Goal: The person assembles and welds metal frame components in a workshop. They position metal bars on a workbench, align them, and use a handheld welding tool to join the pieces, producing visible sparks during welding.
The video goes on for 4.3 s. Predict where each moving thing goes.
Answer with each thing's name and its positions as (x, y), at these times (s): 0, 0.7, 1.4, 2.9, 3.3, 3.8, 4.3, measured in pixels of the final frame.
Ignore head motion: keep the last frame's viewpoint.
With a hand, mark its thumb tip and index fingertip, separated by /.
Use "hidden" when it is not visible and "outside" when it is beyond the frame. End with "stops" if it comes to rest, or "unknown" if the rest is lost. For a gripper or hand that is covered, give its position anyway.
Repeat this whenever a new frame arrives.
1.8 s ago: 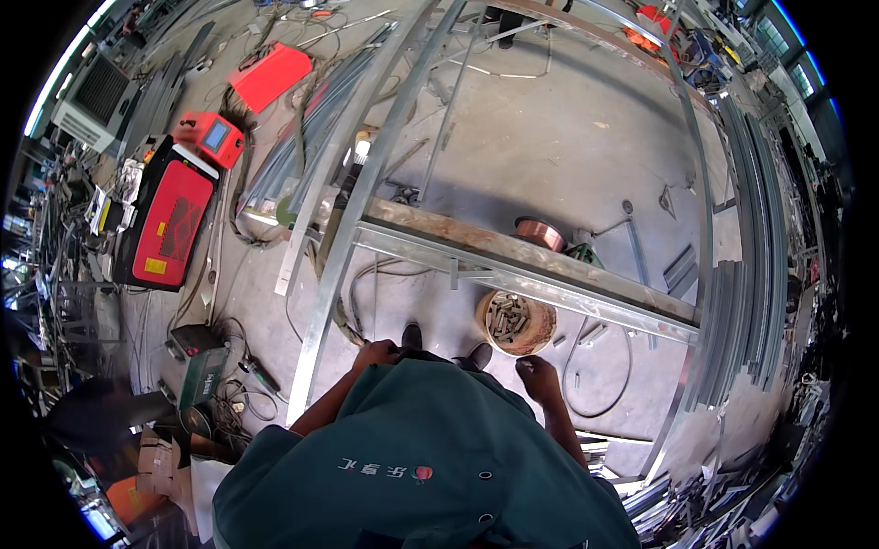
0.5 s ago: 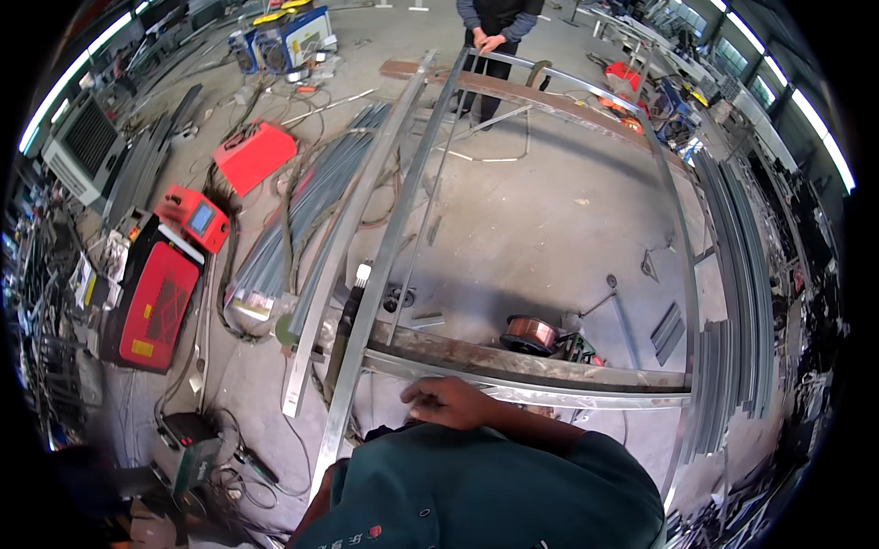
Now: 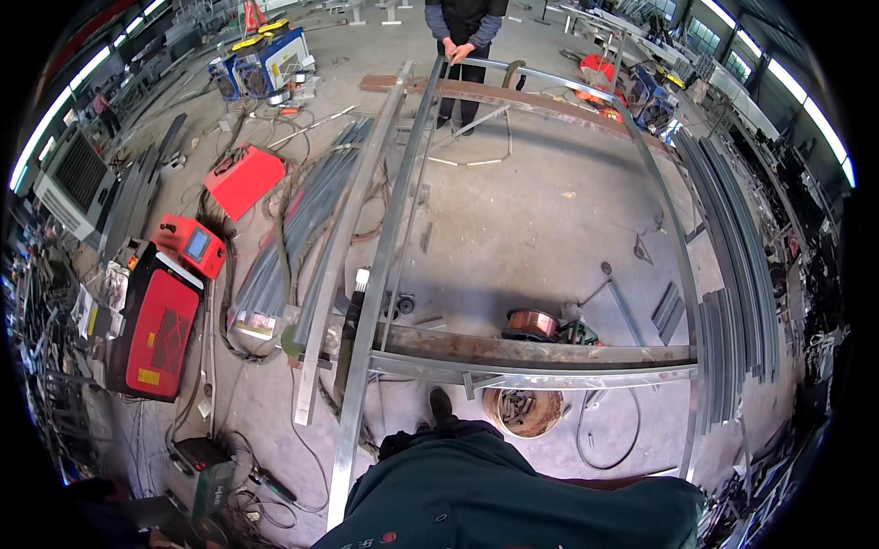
long thin metal bar: (413, 203) (413, 203) (413, 203) (420, 197) (417, 198) (421, 233) (416, 238)
left hand: (363, 452)/(360, 453) (359, 457)/(355, 456) (378, 531)/(376, 531) (381, 428)/(356, 416) stops
right hand: (529, 461)/(534, 465) (526, 459)/(528, 457) (479, 366)/(480, 355) (410, 320)/(413, 316) (409, 319)/(416, 318) stops

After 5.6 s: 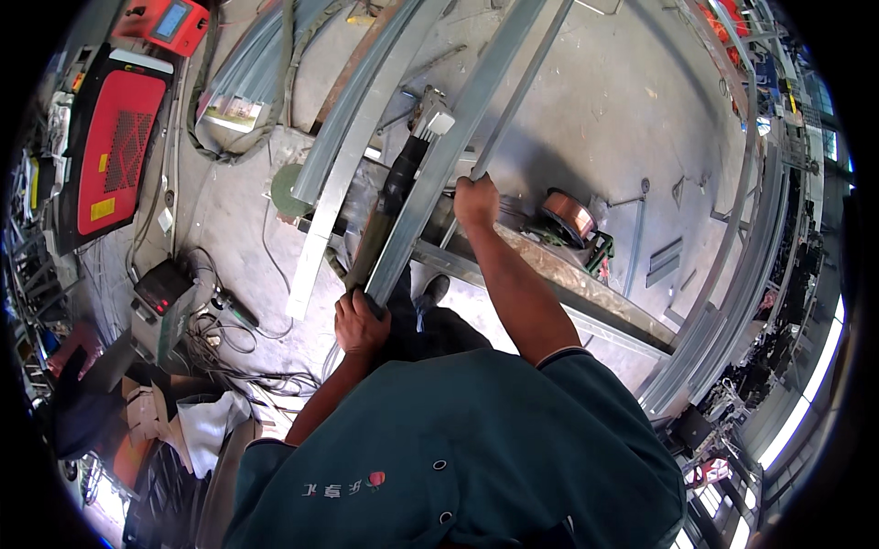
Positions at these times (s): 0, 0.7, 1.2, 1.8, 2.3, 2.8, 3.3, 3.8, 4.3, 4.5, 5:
long thin metal bar: (522, 85) (563, 78) stops
short square metal tube: hidden (512, 303) (512, 303) (512, 303) (512, 303) (504, 314) (526, 336) (500, 242) (490, 245) stops
short metal spacer piece: hidden (537, 315) (537, 315) (536, 311) (528, 305) (525, 350) (539, 360) (518, 256) (506, 259) stops
left hand: (383, 310)/(357, 289) (377, 298)/(354, 283) (375, 294)/(354, 281) (374, 293)/(351, 279) (378, 296)/(355, 281) (377, 296)/(355, 282) (379, 294)/(356, 280) (379, 294)/(355, 277) (378, 293)/(356, 279) (375, 293)/(353, 281) (387, 302)/(370, 283)
right hand: (465, 178)/(474, 177) (415, 304)/(422, 272) (448, 372)/(447, 344) (528, 316)/(533, 300) (533, 300)/(536, 296) (516, 338)/(521, 329) (524, 346)/(526, 336) (524, 258)/(529, 246) (518, 359)/(520, 355) (506, 378)/(503, 380) (501, 387)/(501, 385)

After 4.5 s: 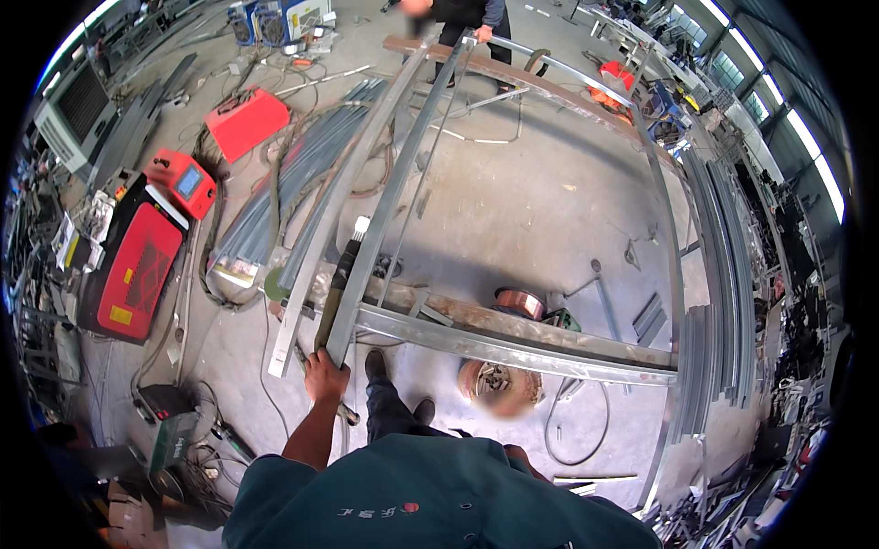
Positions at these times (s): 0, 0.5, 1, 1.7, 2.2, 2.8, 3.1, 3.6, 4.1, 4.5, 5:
left hand: (343, 370)/(324, 359) (354, 379)/(337, 361) (382, 418)/(375, 411) (374, 434)/(376, 432) (399, 419)/(394, 412) (397, 440)/(392, 435) (402, 447)/(395, 444) (391, 440)/(386, 436) (390, 436)/(386, 433) (391, 440)/(387, 436) (388, 444)/(385, 441)
right hand: (496, 453)/(496, 459) (495, 465)/(498, 467) (492, 456)/(492, 455) (495, 454)/(493, 449) (495, 449)/(495, 442) (496, 462)/(497, 453) (496, 465)/(499, 455) (488, 457)/(492, 446) (483, 457)/(488, 445) (496, 461)/(495, 439) (500, 465)/(493, 448)

